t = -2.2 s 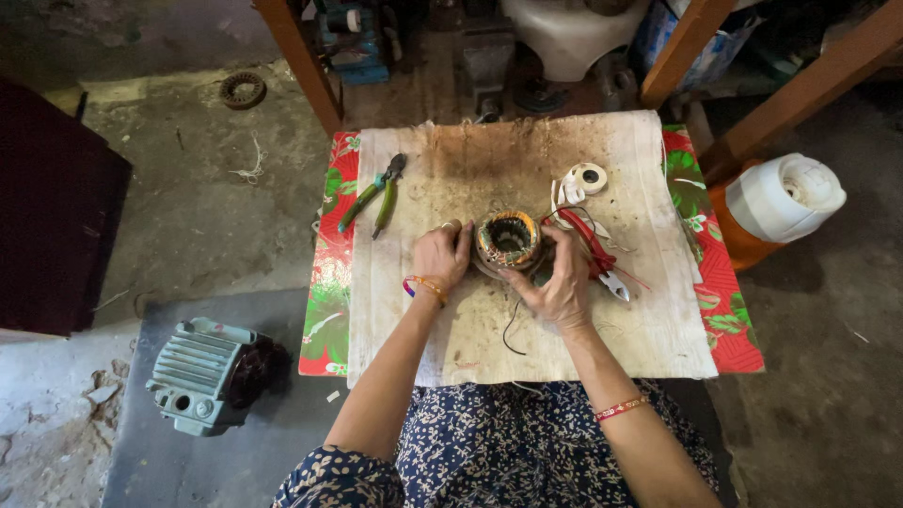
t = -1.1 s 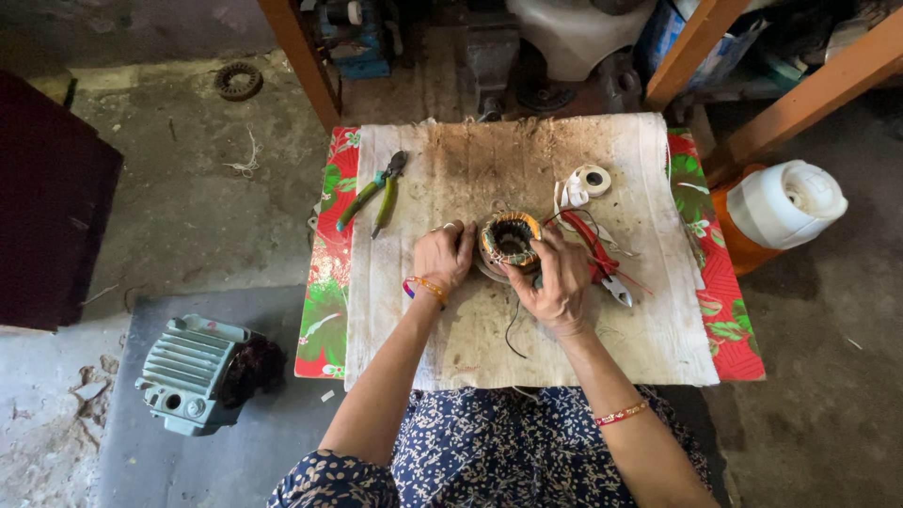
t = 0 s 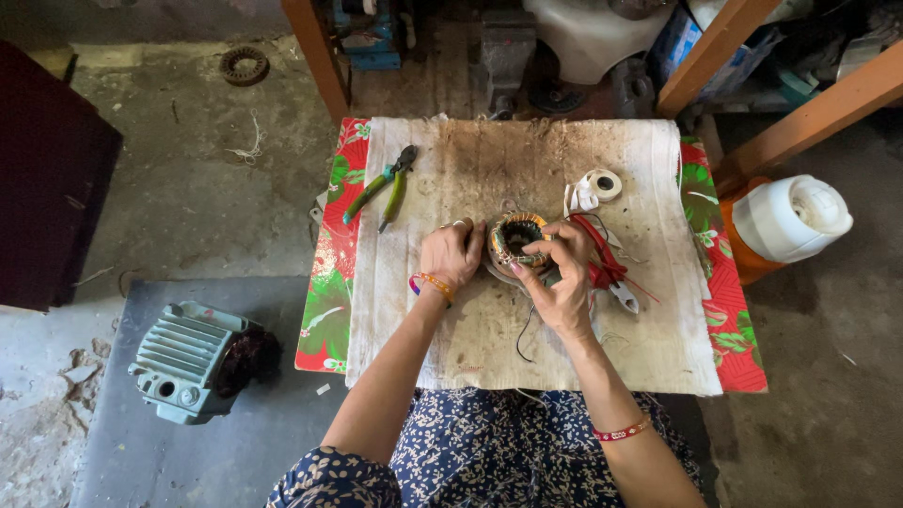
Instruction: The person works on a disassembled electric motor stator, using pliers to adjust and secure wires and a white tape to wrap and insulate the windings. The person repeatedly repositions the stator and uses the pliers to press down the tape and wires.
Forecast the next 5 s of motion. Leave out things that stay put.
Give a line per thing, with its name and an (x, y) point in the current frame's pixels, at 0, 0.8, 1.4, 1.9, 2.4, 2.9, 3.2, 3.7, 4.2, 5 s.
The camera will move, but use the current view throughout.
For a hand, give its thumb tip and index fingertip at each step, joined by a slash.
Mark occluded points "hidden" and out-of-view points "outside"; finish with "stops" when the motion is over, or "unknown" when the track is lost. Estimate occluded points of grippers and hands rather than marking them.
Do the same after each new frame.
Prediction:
white tape roll: (604, 183) (604, 183) (604, 183) (604, 183) (604, 183) (604, 183) (604, 178) (576, 243) (580, 256) (543, 284)
left hand: (483, 223)/(468, 240) (483, 225)/(469, 241) (478, 226)/(474, 206) (517, 257)/(495, 207) (527, 260)/(492, 211) (524, 258)/(492, 209) (525, 253)/(494, 205) (547, 254)/(533, 232) (502, 228)/(497, 233) (542, 284)/(541, 284)
right hand: (513, 265)/(529, 251) (515, 272)/(525, 254) (571, 252)/(576, 232) (560, 260)/(562, 229) (561, 261)/(563, 228) (618, 185)/(628, 177) (597, 185)/(617, 166) (576, 245)/(586, 218) (575, 254)/(587, 229) (563, 291)/(569, 263)

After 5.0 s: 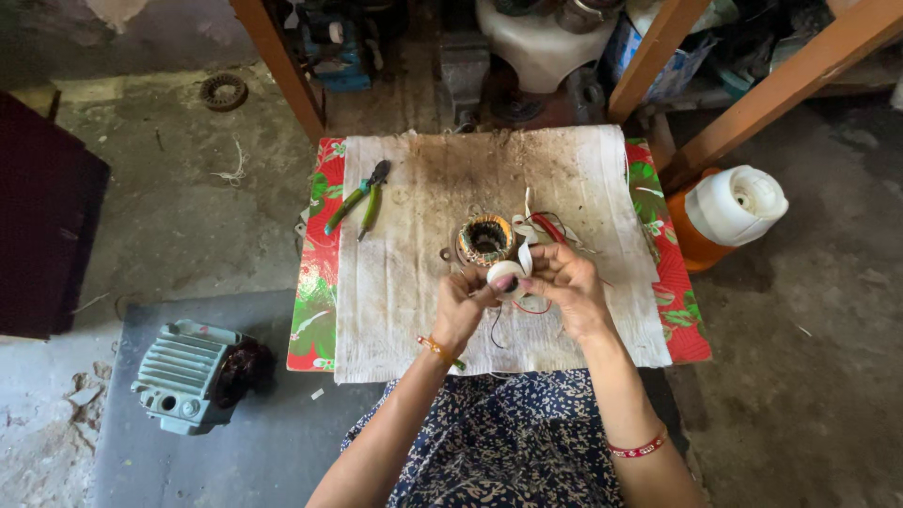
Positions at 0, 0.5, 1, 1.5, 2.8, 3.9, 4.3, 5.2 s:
white tape roll: (505, 278) (484, 303) (367, 276) (438, 251) (418, 278) (301, 252) (261, 274) (471, 283)
left hand: (505, 279)/(506, 279) (492, 308)/(493, 299) (347, 265)/(366, 264) (420, 241)/(450, 246) (403, 264)/(428, 259) (312, 253)/(311, 232) (277, 260)/(271, 252) (503, 300)/(492, 234)
right hand: (524, 284)/(528, 258) (555, 269)/(558, 254) (652, 241)/(656, 228) (577, 268)/(608, 223) (604, 247)/(606, 251) (596, 249)/(595, 254) (768, 134)/(768, 149) (487, 288)/(483, 281)

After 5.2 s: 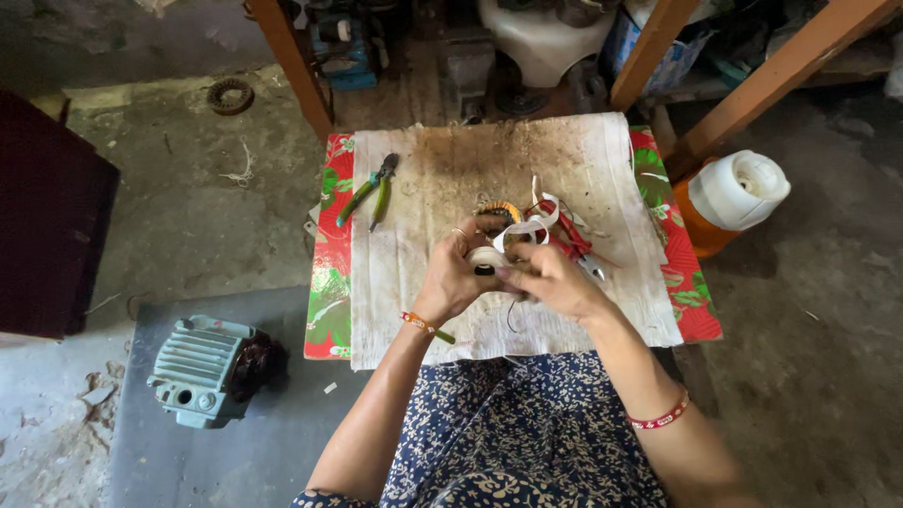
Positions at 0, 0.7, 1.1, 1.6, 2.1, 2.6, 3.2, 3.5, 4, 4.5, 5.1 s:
white tape roll: (485, 264) (415, 261) (396, 253) (457, 271) (174, 258) (277, 247) (333, 234) (423, 263) (472, 321) (469, 290) (453, 289)
left hand: (514, 284)/(502, 221) (431, 263)/(423, 245) (410, 246)/(407, 236) (479, 275)/(472, 264) (191, 246)/(187, 242) (283, 226)/(277, 223) (343, 205)/(333, 206) (443, 246)/(433, 240) (493, 310)/(485, 311) (493, 284)/(496, 286) (450, 263)/(465, 285)
right hand: (498, 273)/(494, 268) (605, 219)/(603, 221) (637, 204)/(654, 193) (513, 275)/(507, 278) (693, 189)/(690, 186) (623, 112)/(634, 154) (564, 127)/(566, 82) (541, 170)/(543, 145) (560, 268)/(560, 279) (587, 214)/(591, 220) (590, 219)/(591, 212)

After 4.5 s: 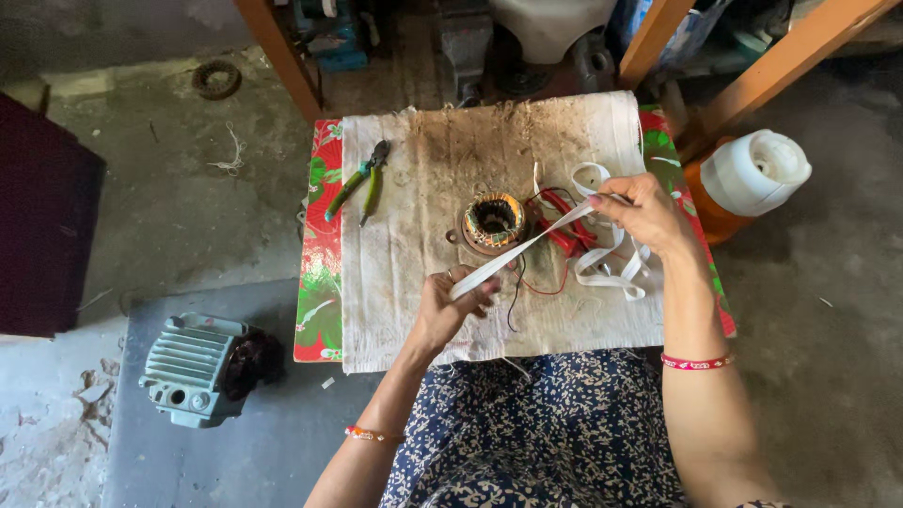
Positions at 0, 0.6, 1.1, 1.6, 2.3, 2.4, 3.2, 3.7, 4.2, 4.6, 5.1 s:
white tape roll: (463, 289) (446, 287) (297, 268) (406, 274) (425, 250) (422, 247) (455, 281) (437, 290) stops
red-handled pliers: (571, 231) (571, 231) (571, 231) (571, 231) (571, 231) (571, 231) (571, 234) (590, 250) (581, 236) (588, 253) (594, 295)
left hand: (488, 284)/(491, 285) (441, 262)/(458, 285) (260, 245)/(281, 250) (385, 244)/(402, 253) (409, 212)/(430, 223) (409, 214)/(427, 222) (448, 249)/(463, 250) (439, 264)/(448, 277) stops
right hand: (589, 204)/(593, 211) (593, 208)/(594, 200) (644, 83)/(646, 138) (554, 66)/(562, 18) (595, 215)/(604, 209) (611, 195)/(615, 188) (585, 258)/(601, 241) (579, 197)/(590, 185) (564, 266)/(592, 247) (593, 267)/(588, 259) (599, 314)/(576, 287)

